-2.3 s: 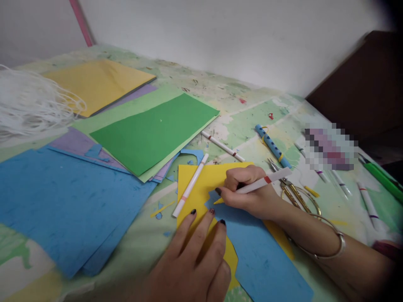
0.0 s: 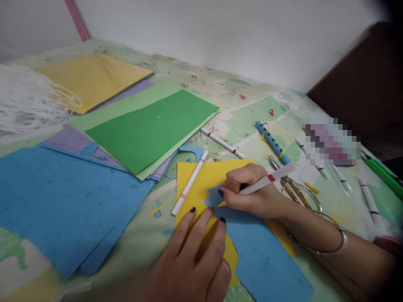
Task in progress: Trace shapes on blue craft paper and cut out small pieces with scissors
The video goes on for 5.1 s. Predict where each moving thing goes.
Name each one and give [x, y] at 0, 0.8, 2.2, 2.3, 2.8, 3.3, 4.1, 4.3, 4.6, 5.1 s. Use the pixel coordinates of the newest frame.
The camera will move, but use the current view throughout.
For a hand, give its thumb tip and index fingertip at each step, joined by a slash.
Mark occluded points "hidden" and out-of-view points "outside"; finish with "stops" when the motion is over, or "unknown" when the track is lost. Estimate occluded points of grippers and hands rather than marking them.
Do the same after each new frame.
right hand: [222, 195]/[249, 194] [222, 181]/[246, 187] [222, 184]/[248, 188] [222, 184]/[249, 189] [223, 182]/[248, 187] [226, 182]/[250, 186] [226, 182]/[251, 188] [226, 182]/[252, 189] [226, 184]/[252, 189] [225, 180]/[249, 188]

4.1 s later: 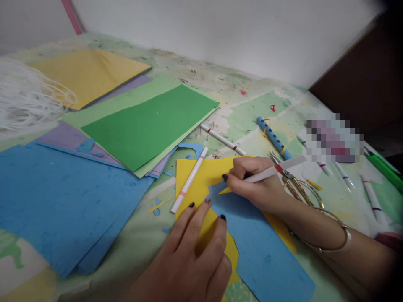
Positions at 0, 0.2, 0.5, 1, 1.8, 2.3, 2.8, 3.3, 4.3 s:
right hand: [226, 179]/[252, 185] [227, 179]/[253, 186] [226, 181]/[253, 186] [225, 177]/[250, 185] [228, 179]/[253, 185] [225, 181]/[253, 187] [227, 183]/[254, 186] [229, 185]/[257, 188] [224, 187]/[251, 192]

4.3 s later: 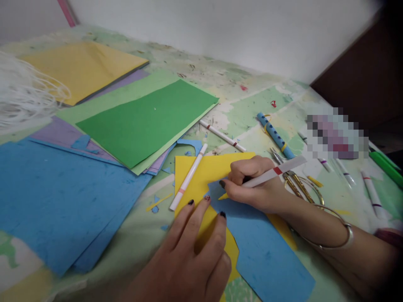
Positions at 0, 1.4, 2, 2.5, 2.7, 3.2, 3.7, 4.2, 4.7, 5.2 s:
white marker with yellow tip and red band: [264, 177] [273, 149] [267, 150] [259, 149] [262, 148] [311, 169] [279, 218] [289, 208] [286, 196] [301, 190]
left hand: [218, 258]/[217, 259] [216, 256]/[218, 256] outside [232, 262]/[223, 266] [219, 252]/[224, 253] [248, 292]/[245, 240] [224, 241]/[227, 219] [204, 218]/[212, 202] [201, 214]/[213, 201] [220, 216]/[202, 177]
right hand: [223, 184]/[252, 189] [247, 136]/[258, 153] [252, 132]/[234, 153] [245, 143]/[238, 141] [243, 143]/[237, 139] [288, 156]/[258, 159] [257, 216]/[253, 207] [258, 215]/[256, 214] [264, 190]/[271, 198] [282, 183]/[268, 175]

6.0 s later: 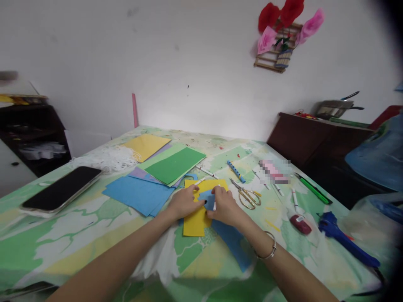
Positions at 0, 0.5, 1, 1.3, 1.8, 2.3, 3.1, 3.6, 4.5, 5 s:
white marker with yellow tip and red band: [215, 203] [207, 200] [221, 198] [223, 185] [225, 187] [222, 188] [217, 198] stops
irregularly cut blue craft paper piece: [228, 232] [225, 205] [217, 202] [221, 202] [220, 203] stops
left hand: [203, 201]/[199, 191] [199, 196]/[200, 191] [194, 211]/[198, 193] [193, 206]/[196, 194] [195, 212]/[193, 202] [201, 213]/[192, 203] [199, 214]/[186, 207] [199, 208]/[188, 207] [198, 202]/[185, 204] [197, 202]/[186, 207]
right hand: [211, 212]/[212, 196] [212, 209]/[201, 197] [220, 211]/[211, 197] [215, 186]/[216, 185] [218, 176]/[210, 182] [209, 184]/[207, 184] [211, 202]/[209, 199] [206, 197]/[213, 198] [206, 192]/[214, 198] [206, 192]/[214, 199]

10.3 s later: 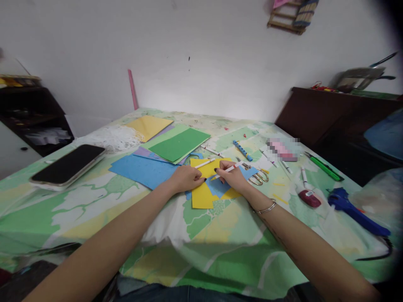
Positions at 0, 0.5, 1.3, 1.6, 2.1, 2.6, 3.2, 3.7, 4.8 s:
white marker with yellow tip and red band: [225, 172] [227, 171] [227, 172] [227, 173] [226, 173] [230, 167] [225, 163] [225, 164] [238, 168]
left hand: [204, 178]/[193, 183] [204, 179]/[193, 183] [204, 178]/[193, 184] [204, 179]/[193, 184] [204, 179]/[193, 183] [196, 175]/[202, 166] [200, 171]/[208, 163] [206, 173]/[211, 166] [221, 173]/[226, 167]
right hand: [216, 170]/[224, 174] [214, 166]/[224, 174] [214, 166]/[222, 175] [215, 166]/[221, 175] [217, 170]/[225, 175] [222, 163]/[217, 166] [219, 161]/[213, 162] [219, 164]/[213, 163] [227, 166]/[224, 167]

